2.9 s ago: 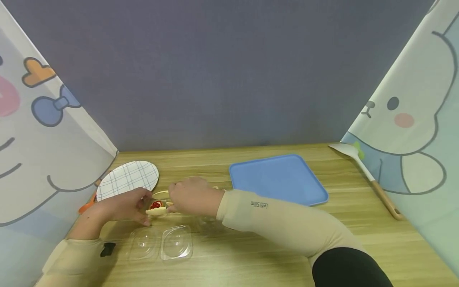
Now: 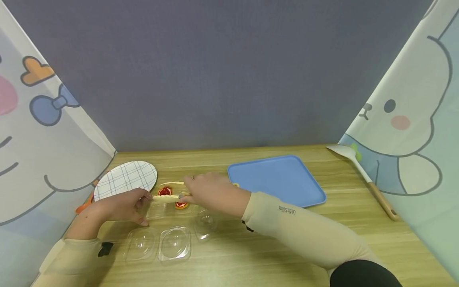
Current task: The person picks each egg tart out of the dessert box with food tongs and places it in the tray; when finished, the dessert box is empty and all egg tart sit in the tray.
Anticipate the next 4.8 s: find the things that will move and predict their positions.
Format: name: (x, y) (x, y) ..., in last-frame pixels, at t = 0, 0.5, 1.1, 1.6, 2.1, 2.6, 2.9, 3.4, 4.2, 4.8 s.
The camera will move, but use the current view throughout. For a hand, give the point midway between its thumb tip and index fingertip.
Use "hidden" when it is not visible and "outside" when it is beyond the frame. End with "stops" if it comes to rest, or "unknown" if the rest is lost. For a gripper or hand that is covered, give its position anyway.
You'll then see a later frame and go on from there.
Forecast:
cream food tongs: (179, 193) (201, 180) (230, 166) (250, 164) (254, 171) (253, 175) (253, 175) (253, 174) (244, 170) (218, 182)
red-topped egg tart: (165, 192) (186, 178) (214, 162) (234, 159) (241, 168) (240, 171) stops
left hand: (143, 216) (144, 216) (143, 216) (143, 216) (144, 216) (144, 216) (145, 216) (144, 214) (150, 203) (170, 204)
right hand: (185, 200) (206, 186) (235, 174) (254, 171) (258, 176) (257, 180) (257, 180) (258, 178) (248, 175) (222, 188)

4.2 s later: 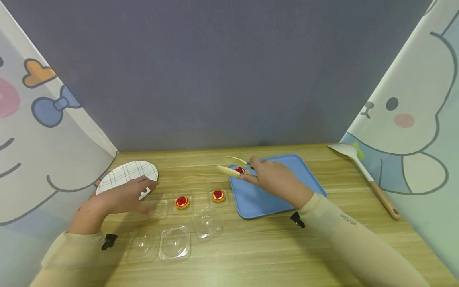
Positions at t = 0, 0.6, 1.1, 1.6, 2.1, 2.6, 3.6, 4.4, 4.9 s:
cream food tongs: (244, 170) (217, 181) (202, 197) (199, 199) (195, 200) (193, 201) (199, 196) (219, 184) (238, 172)
red-topped egg tart: (182, 203) (182, 203) (182, 203) (182, 203) (182, 202) (181, 202) (184, 196) (202, 183) (222, 170)
left hand: (150, 203) (170, 204) (174, 208) (176, 210) stops
right hand: (248, 175) (221, 188) (206, 203) (201, 204) (196, 203) (194, 204) (202, 201) (223, 190) (244, 179)

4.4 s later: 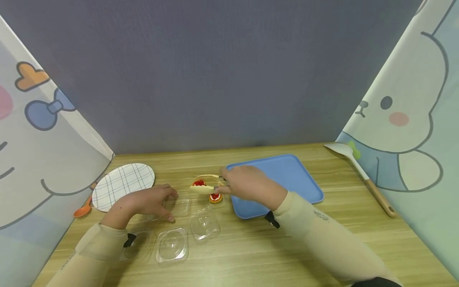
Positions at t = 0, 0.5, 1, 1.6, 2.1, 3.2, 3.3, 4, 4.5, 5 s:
cream food tongs: (215, 185) (234, 173) (253, 168) (261, 165) (264, 167) (264, 168) (264, 168) (264, 167) (259, 167) (248, 179)
red-topped egg tart: (199, 184) (219, 171) (237, 165) (246, 163) (250, 165) stops
left hand: (172, 214) (173, 214) (172, 214) (172, 214) (172, 214) (172, 214) (172, 215) (171, 212) (178, 199) (199, 196)
right hand: (220, 191) (241, 180) (259, 175) (266, 171) (267, 172) (268, 169) (268, 169) (269, 170) (266, 173) (255, 185)

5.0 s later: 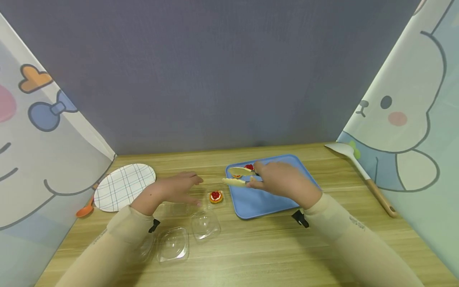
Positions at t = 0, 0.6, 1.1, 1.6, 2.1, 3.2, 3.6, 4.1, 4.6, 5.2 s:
cream food tongs: (248, 179) (237, 191) (232, 195) (231, 194) (229, 195) (228, 194) (231, 192) (237, 189) (250, 187) (265, 185)
red-topped egg tart: (216, 196) (216, 196) (216, 196) (216, 196) (216, 196) (215, 195) (218, 193) (222, 189) (233, 186) (248, 183)
left hand: (199, 196) (206, 198) stops
right hand: (255, 185) (239, 194) (233, 193) (234, 198) (233, 200) (230, 198) (234, 196) (236, 191) (255, 195) (270, 192)

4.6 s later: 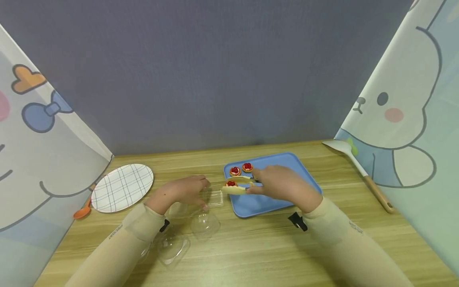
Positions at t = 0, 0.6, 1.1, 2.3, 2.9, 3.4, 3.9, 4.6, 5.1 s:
cream food tongs: (247, 186) (263, 183) (263, 181) (260, 179) (259, 177) (268, 169) (300, 159) (332, 166) (335, 171)
red-topped egg tart: (231, 185) (246, 182) (248, 180) stops
right hand: (253, 193) (268, 190) (267, 186) (263, 183) (263, 183) (273, 176) (306, 160) (341, 169) (345, 173)

